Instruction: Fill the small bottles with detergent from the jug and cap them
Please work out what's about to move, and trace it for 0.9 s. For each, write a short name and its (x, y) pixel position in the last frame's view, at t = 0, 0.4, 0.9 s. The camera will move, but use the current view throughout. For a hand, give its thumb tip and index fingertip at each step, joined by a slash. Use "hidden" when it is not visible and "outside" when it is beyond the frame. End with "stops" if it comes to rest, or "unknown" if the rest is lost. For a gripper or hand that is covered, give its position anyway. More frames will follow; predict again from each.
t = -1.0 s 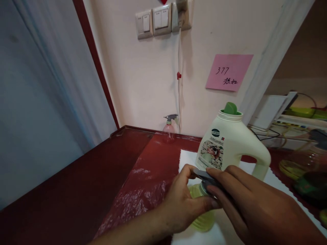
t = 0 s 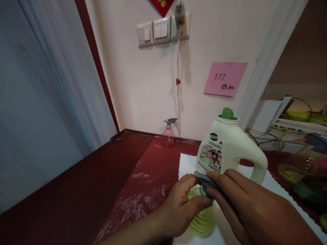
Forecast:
left hand: (217, 200)/(215, 183) (227, 244)/(208, 184) outside/(200, 177)
right hand: (216, 192)/(207, 178) (214, 188)/(203, 175) (232, 231)/(218, 173)

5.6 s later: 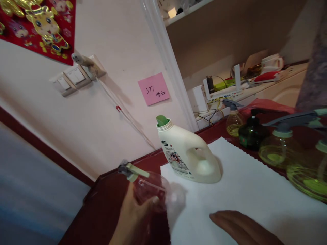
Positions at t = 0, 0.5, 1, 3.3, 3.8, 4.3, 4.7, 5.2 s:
small clear pink bottle: (152, 191) (214, 233) (213, 232) (215, 240) (177, 197) (180, 195) stops
grey and green spray head with tube: (128, 170) (194, 201) (172, 206) (142, 203) stops
left hand: (159, 193)/(151, 178) (201, 216)/(198, 193) (181, 209)/(174, 190) outside/(207, 199) (187, 201)/(172, 176) (188, 206)/(176, 179) (188, 209)/(176, 180) (191, 210)/(177, 181)

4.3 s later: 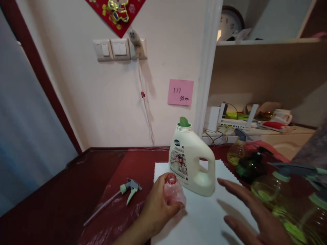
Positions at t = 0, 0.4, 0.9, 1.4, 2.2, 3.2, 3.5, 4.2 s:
small clear pink bottle: (174, 193) (174, 193) (175, 192) (165, 182) stops
white detergent jug with green spout: (190, 160) (190, 160) (197, 161) (206, 168) (201, 151) stops
left hand: (179, 205)/(173, 177) (179, 207)/(174, 178) (182, 209)/(174, 179) (172, 193)/(164, 172) (169, 191)/(163, 172) stops
right hand: (226, 208)/(222, 177) (201, 157)/(204, 155) (204, 151)/(212, 159) (210, 166)/(215, 160) (204, 163)/(208, 146) (202, 165)/(207, 149) stops

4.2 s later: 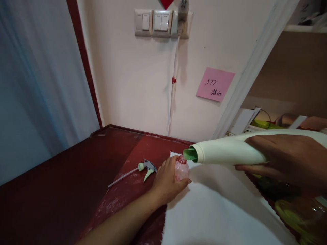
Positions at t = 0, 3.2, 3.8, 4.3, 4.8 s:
right hand: (242, 163)/(249, 150) (242, 162)/(253, 152) stops

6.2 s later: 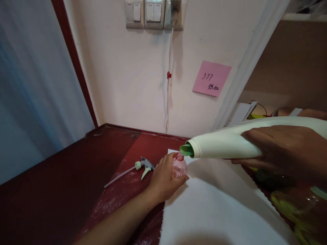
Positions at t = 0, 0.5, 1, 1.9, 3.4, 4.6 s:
small clear pink bottle: (179, 167) (179, 166) (179, 166) (179, 167) (182, 165) (225, 184)
white detergent jug with green spout: (237, 142) (237, 141) (237, 141) (238, 140) (225, 149) (235, 150)
left hand: (184, 176)/(179, 156) (184, 175)/(178, 156) (184, 176)/(179, 156) (184, 176)/(178, 156) (184, 170)/(177, 153) (219, 184)/(204, 162)
right hand: (238, 156)/(252, 147) (239, 157)/(253, 147) (238, 157)/(253, 149) (238, 156)/(254, 149) (238, 147)/(242, 152) (246, 185)/(245, 176)

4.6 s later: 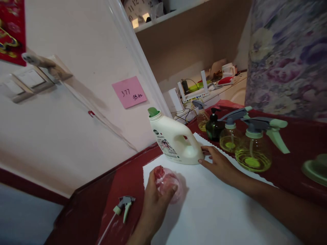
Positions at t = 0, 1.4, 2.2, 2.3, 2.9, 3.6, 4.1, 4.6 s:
grey and green spray head with tube: (124, 203) (123, 205) (109, 147) (111, 145) (142, 161) (154, 172) (152, 174) (152, 171)
left hand: (173, 182)/(161, 168) (117, 206)/(121, 200) (121, 148)/(118, 143) (124, 146)/(119, 141) (150, 163)/(144, 153) (157, 174)/(156, 165) (158, 174)/(159, 167) (159, 179)/(155, 167)
right hand: (200, 159)/(199, 149) (202, 156)/(203, 151) (200, 160)/(199, 157) (200, 160)/(199, 157) (199, 161)/(198, 158) (198, 161)/(197, 159) (159, 168)/(144, 164) (153, 169)/(151, 168)

